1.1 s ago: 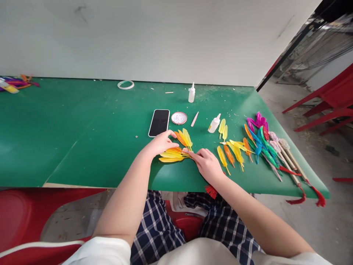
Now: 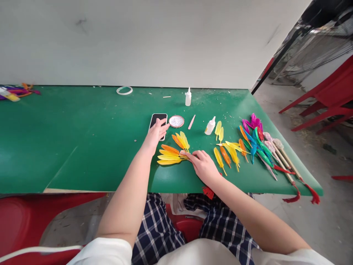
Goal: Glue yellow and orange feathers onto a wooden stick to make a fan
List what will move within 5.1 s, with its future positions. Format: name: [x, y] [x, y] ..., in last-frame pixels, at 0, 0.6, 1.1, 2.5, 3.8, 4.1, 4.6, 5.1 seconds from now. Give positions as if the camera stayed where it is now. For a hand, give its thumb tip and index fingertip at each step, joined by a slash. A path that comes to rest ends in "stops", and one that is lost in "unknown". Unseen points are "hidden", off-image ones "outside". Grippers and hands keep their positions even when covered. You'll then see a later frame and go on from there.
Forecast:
yellow and orange feather fan on a wooden stick: [182, 154] [181, 155] [181, 155] [180, 158] [192, 155] [193, 154] [191, 159] [190, 155]
golden yellow feather: [233, 153] [233, 153] [233, 153] [233, 153] [236, 150] [223, 142] [200, 142] [258, 119]
left hand: [157, 118]/[165, 119] [169, 127]/[171, 126] [179, 143]/[183, 144] [167, 138]/[167, 140] [204, 172]/[192, 177] [212, 158]/[209, 162] [204, 151]/[200, 157] [197, 166]/[187, 171]
right hand: [193, 159]/[184, 152] [192, 163]/[184, 154] [190, 163]/[182, 153] [203, 170]/[205, 172] [240, 152]/[239, 155] [228, 145]/[228, 148] [201, 146]/[202, 145] [257, 117]/[254, 121]

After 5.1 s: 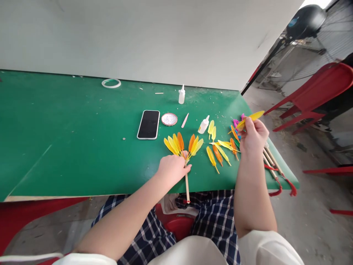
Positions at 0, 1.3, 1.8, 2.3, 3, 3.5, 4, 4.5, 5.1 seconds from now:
yellow and orange feather fan on a wooden stick: [184, 155] [180, 134] [181, 133] [182, 134] [180, 135] [181, 135] [182, 135] [184, 138] [187, 142]
golden yellow feather: [251, 119] [226, 144] [219, 153] stops
pale yellow feather: [214, 132] [214, 132] [214, 131] [224, 121] [230, 125] [246, 125] [264, 121] [288, 127] [205, 132]
left hand: [191, 165]/[181, 171] [185, 142]/[181, 135] [186, 141]/[182, 134] [186, 142]/[181, 136] [185, 142]/[180, 135] [185, 142]/[181, 135] [186, 143]/[182, 136] [188, 142]/[185, 137] [191, 147]/[189, 139]
right hand: [249, 118]/[246, 122] [226, 136]/[225, 144] [212, 134]/[217, 123] [221, 122]/[223, 123] [230, 119]/[228, 126] [247, 117]/[245, 120] [268, 119]/[266, 117] [284, 127]/[294, 124] [207, 129]/[207, 131]

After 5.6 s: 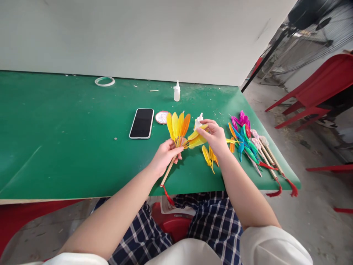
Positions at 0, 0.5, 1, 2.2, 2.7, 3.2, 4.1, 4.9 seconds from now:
yellow and orange feather fan on a wooden stick: [181, 144] [179, 142] [180, 143] [177, 143] [169, 139] [167, 144] [170, 158] [173, 157]
pale yellow feather: [196, 133] [192, 131] [194, 132] [190, 128] [176, 121] [175, 126] [168, 139] [171, 140]
left hand: [185, 148]/[184, 142] [183, 144]/[182, 142] [184, 146]/[183, 143] [182, 144]/[180, 141] [173, 139]/[173, 135] [173, 147]/[174, 143] [159, 133]/[157, 127] [172, 139]/[171, 125]
right hand: [198, 129]/[199, 131] [200, 128]/[201, 120] [197, 130]/[197, 132] [201, 126]/[200, 126] [193, 134]/[195, 141] [172, 147]/[172, 149] [169, 155]/[183, 158] [198, 127]/[199, 121]

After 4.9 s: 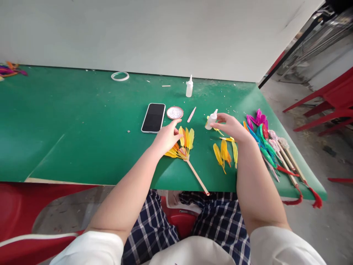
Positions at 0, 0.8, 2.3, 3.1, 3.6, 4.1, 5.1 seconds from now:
pale yellow feather: [181, 135] [187, 130] stops
white plastic glue bottle: [211, 121] [207, 111] [208, 118] [208, 118] stops
left hand: [182, 135]/[182, 120] [187, 131]/[191, 128] stops
right hand: [211, 123]/[212, 117] [205, 118]/[207, 115] [200, 121]/[202, 113] [200, 120]/[204, 121] [202, 118]/[207, 122] [202, 117]/[207, 123] [200, 121]/[204, 121]

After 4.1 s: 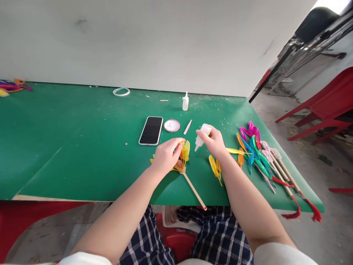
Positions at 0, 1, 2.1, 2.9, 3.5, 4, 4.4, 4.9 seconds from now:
pale yellow feather: [182, 143] [182, 143] [193, 142] [194, 145] [194, 147] stops
white plastic glue bottle: [202, 135] [201, 133] [219, 128] [214, 128] [213, 130] stops
left hand: [182, 144]/[186, 141] [182, 144]/[186, 141] [190, 156]/[198, 153] [192, 158]/[199, 155] stops
right hand: [197, 131]/[202, 136] [195, 134]/[199, 134] [226, 117]/[211, 124] [225, 118]/[209, 126] [218, 120]/[209, 128] stops

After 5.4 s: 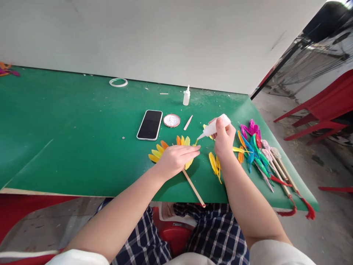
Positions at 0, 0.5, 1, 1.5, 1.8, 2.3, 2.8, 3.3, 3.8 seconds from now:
pale yellow feather: [195, 144] [195, 143] [195, 143] [195, 142] [195, 142] [195, 142] [195, 140] [167, 126] [175, 140]
white plastic glue bottle: [215, 127] [215, 127] [216, 126] [219, 125] [216, 125] [213, 126] [221, 122] [205, 124] [201, 130]
left hand: [192, 154]/[201, 154] [191, 153]/[200, 153] [190, 153]/[200, 153] [191, 153]/[201, 153] [190, 154]/[201, 152] [192, 155]/[201, 153] [190, 155]/[201, 152] [173, 125]/[172, 125] [178, 136]/[178, 131]
right hand: [220, 118]/[211, 125] [220, 118]/[211, 124] [218, 119]/[211, 123] [223, 118]/[214, 122] [223, 115]/[211, 123] [225, 114]/[209, 124] [231, 113]/[219, 120] [203, 126]/[206, 121] [195, 135]/[201, 127]

